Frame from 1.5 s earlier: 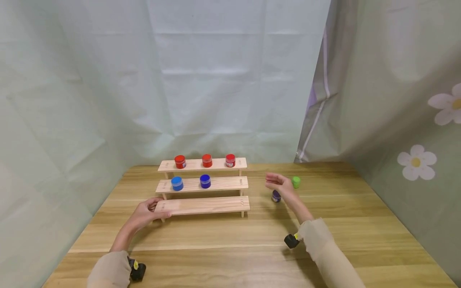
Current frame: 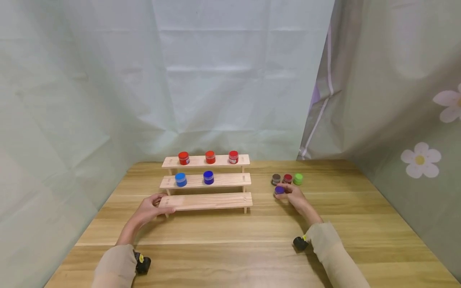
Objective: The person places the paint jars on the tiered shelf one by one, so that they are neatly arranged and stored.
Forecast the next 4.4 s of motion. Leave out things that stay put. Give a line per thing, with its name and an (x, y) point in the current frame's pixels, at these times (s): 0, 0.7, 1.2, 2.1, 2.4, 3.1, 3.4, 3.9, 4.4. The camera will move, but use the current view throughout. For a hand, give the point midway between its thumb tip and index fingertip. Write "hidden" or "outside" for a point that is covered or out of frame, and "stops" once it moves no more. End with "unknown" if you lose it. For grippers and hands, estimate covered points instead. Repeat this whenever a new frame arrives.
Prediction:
purple paint jar: (279, 192) (273, 182) (253, 171) (233, 176) stops
right hand: (269, 191) (263, 180) (242, 169) (221, 175) (223, 174) (246, 171) (264, 173) (297, 173) (296, 176)

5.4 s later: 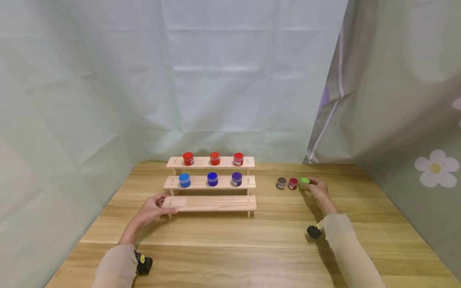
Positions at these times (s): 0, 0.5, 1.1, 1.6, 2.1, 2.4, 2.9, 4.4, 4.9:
lime green paint jar: (304, 183) (300, 172) (262, 165) (215, 180) (189, 199) (184, 203) stops
right hand: (297, 181) (294, 169) (254, 163) (206, 179) (179, 197) (174, 201) (174, 199) (250, 169) (275, 172)

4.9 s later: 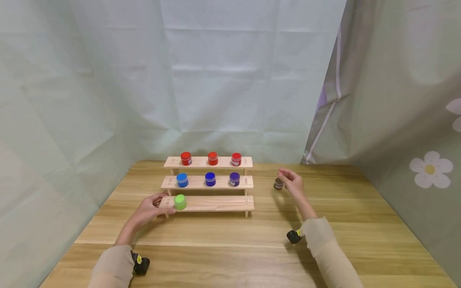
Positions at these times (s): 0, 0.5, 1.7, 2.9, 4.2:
dark red paint jar: (290, 184) (290, 184) (293, 181) (258, 169) (209, 201)
right hand: (272, 172) (287, 177) (286, 179) (249, 167) (199, 200)

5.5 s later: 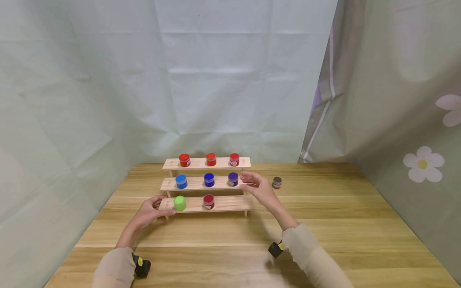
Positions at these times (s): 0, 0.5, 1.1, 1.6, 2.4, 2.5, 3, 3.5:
dark brown paint jar: (277, 182) (277, 182) (277, 182) (276, 183) (269, 172) (264, 171) (245, 178) (233, 195)
right hand: (234, 180) (263, 171) (270, 178) (269, 179) (262, 168) (258, 167) (236, 174) (224, 192)

